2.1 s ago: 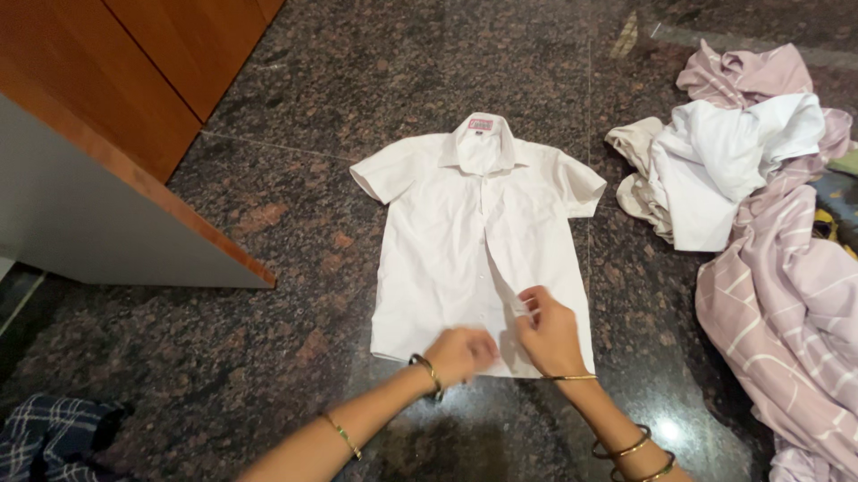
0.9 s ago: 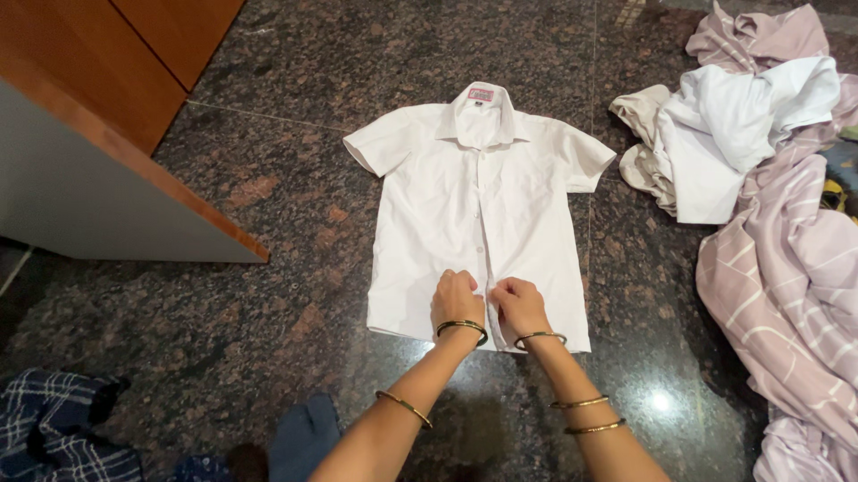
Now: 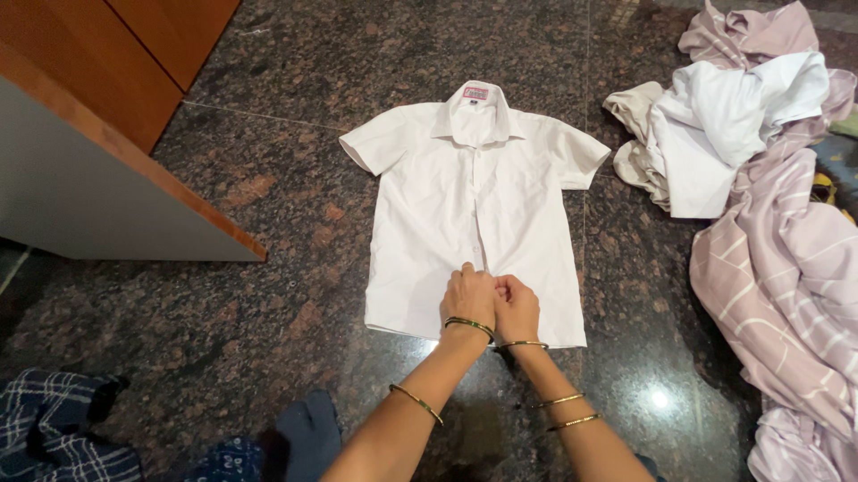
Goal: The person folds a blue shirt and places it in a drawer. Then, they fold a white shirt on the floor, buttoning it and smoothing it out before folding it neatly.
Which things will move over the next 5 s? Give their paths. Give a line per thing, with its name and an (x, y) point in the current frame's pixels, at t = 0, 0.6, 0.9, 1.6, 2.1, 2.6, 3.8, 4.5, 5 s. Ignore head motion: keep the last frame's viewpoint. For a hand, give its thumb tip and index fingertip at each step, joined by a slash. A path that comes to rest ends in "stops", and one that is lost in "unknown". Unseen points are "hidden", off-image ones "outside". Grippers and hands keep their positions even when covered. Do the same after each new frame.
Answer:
left hand: (482, 288)/(480, 287) (470, 282)/(466, 286) (472, 284)/(471, 287) (477, 280)/(466, 287) (466, 280)/(461, 283) (461, 281)/(462, 286) (470, 284)/(463, 287) (466, 283)/(459, 281) (447, 271)/(460, 243)
right hand: (491, 288)/(492, 289) (481, 290)/(480, 293) (487, 285)/(484, 289) (476, 286)/(479, 289) (478, 292)/(478, 292) (477, 291)/(478, 289) (480, 290)/(479, 287) (484, 292)/(486, 288) (470, 268)/(481, 250)

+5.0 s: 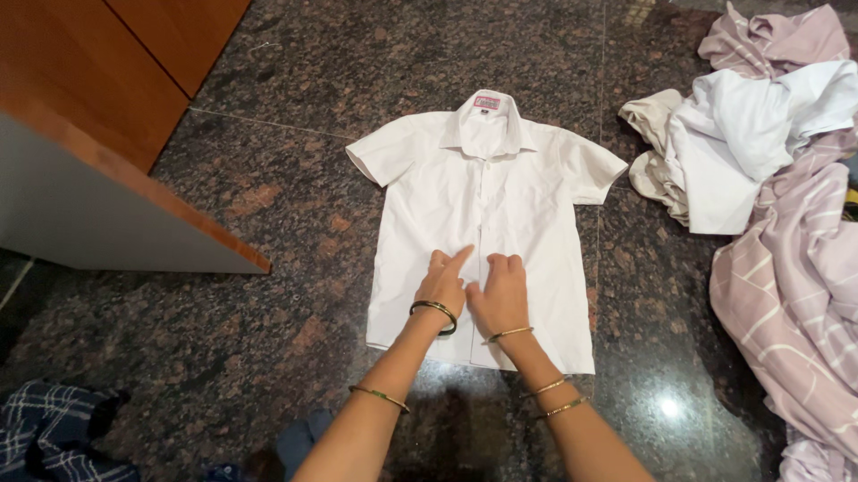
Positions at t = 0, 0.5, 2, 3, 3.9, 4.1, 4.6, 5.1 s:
left hand: (454, 283)/(468, 254) (480, 270)/(480, 267) (483, 266)/(476, 277) (489, 274)/(476, 278) (483, 239)/(482, 239) (488, 241)/(486, 232) (488, 244)/(481, 242) (484, 250)/(485, 255)
right hand: (478, 280)/(490, 262) (495, 268)/(496, 275) (486, 273)/(487, 277) (499, 271)/(497, 270) (499, 236)/(500, 242) (499, 237)/(500, 239) (501, 245)/(501, 248) (495, 250)/(497, 253)

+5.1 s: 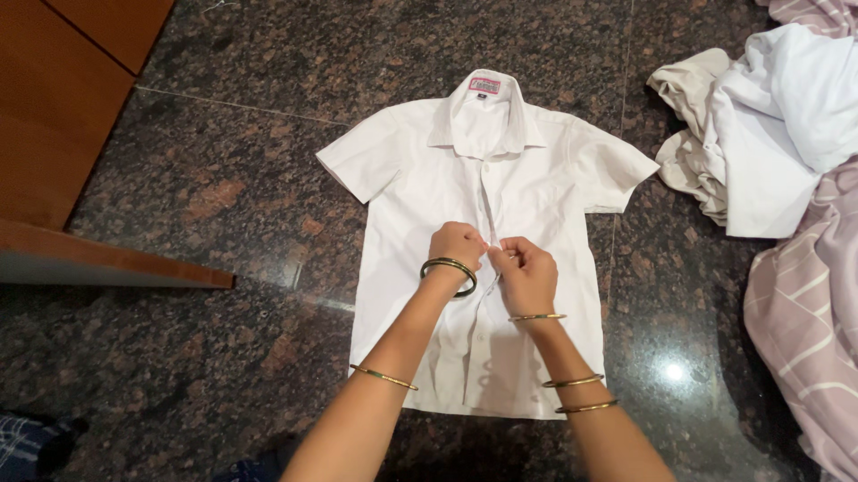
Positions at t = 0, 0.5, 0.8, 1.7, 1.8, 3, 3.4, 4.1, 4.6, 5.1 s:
white short-sleeved button-up shirt: (479, 244) (478, 244) (478, 245) (477, 244) (476, 244) (479, 262) stops
left hand: (481, 245)/(482, 251) (484, 246)/(482, 247) (474, 249)/(479, 246) (479, 241)/(477, 241) (478, 240)/(476, 240) (454, 219)/(465, 209) (475, 231)/(475, 229) (487, 230)/(482, 233) (487, 229)/(483, 232) (480, 231)/(478, 230)
right hand: (492, 251)/(495, 253) (502, 249)/(496, 250) (488, 253)/(490, 250) (485, 253)/(492, 248) (482, 251)/(493, 248) (492, 221)/(495, 219) (503, 228)/(506, 235) (498, 233)/(495, 235) (505, 231)/(499, 234) (494, 236)/(494, 235)

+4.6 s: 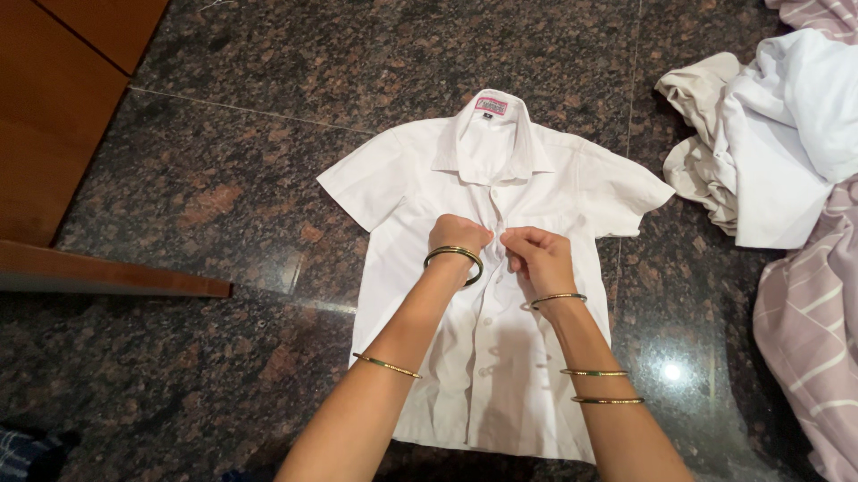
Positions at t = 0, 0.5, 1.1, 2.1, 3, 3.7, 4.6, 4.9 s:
white short-sleeved button-up shirt: (484, 274) (483, 274) (481, 273) (482, 274) (486, 273) (484, 246) (503, 220) (501, 219)
left hand: (490, 235)/(486, 237) (483, 236)/(481, 235) (489, 230)/(480, 232) (491, 230)/(488, 243) (392, 217)/(395, 192) (428, 156)/(397, 118) (469, 204)/(475, 152) (468, 205)/(475, 152)
right hand: (508, 237)/(502, 240) (497, 242)/(498, 241) (495, 243)/(497, 237) (498, 242)/(496, 241) (572, 227)/(612, 192) (503, 315)/(501, 259) (564, 357)/(544, 322) (556, 357)/(546, 332)

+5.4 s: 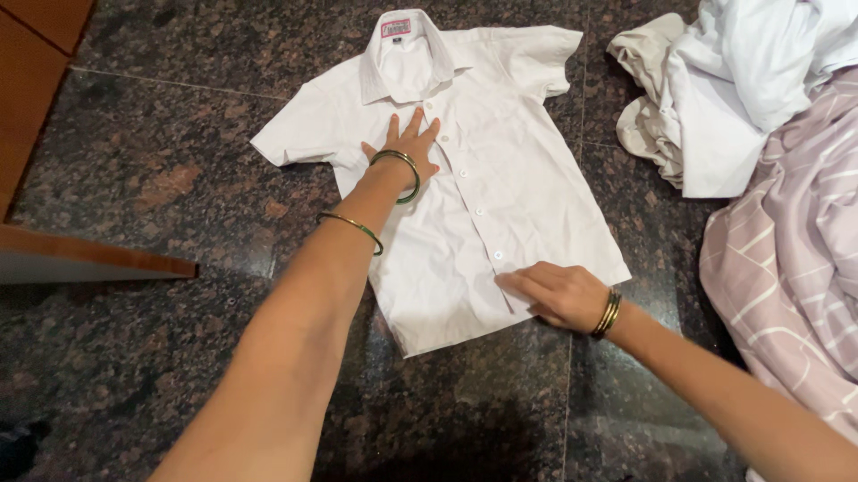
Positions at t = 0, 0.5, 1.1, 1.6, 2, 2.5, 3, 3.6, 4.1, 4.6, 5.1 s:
white short-sleeved button-up shirt: (466, 186) (466, 187) (465, 187) (464, 188) (465, 194) (462, 195) (463, 195) (458, 227) (448, 241) stops
left hand: (435, 171)/(437, 122) (435, 173)/(438, 122) (434, 173)/(438, 123) (453, 147)/(437, 110) (456, 154)/(434, 106) (426, 101)/(409, 84) (428, 98)/(426, 86) (337, 251)/(340, 219) (360, 168)/(332, 166) (315, 156)/(290, 151) (313, 212)/(302, 176)
right hand: (518, 302)/(503, 281) (529, 295)/(519, 282) (516, 306)/(505, 290) (520, 309)/(508, 301) (533, 315)/(520, 305) (510, 320)/(504, 306) (505, 330)/(503, 324) (565, 288)/(574, 276) (536, 196)/(554, 166) (559, 170)/(571, 134) (552, 188)/(586, 151)

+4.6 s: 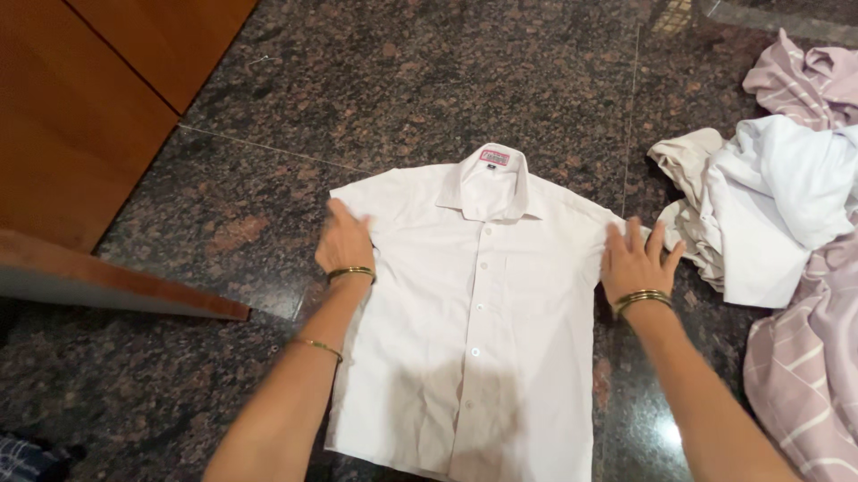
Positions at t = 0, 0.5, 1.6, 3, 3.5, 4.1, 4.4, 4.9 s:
white short-sleeved button-up shirt: (477, 311) (480, 312) (478, 341) (619, 30) (518, 227) (651, 101) (445, 232) (389, 265)
left hand: (368, 220)/(347, 214) (359, 271)/(353, 237) (459, 395)/(461, 336) outside (395, 154)/(404, 143) outside (326, 148)/(333, 144) (404, 222)/(372, 189)
right hand: (595, 257)/(608, 225) (588, 274)/(623, 243) (513, 361)/(536, 306) outside (593, 247)/(584, 242) (801, 198)/(808, 173) (424, 364)/(409, 333) (532, 279)/(543, 270)

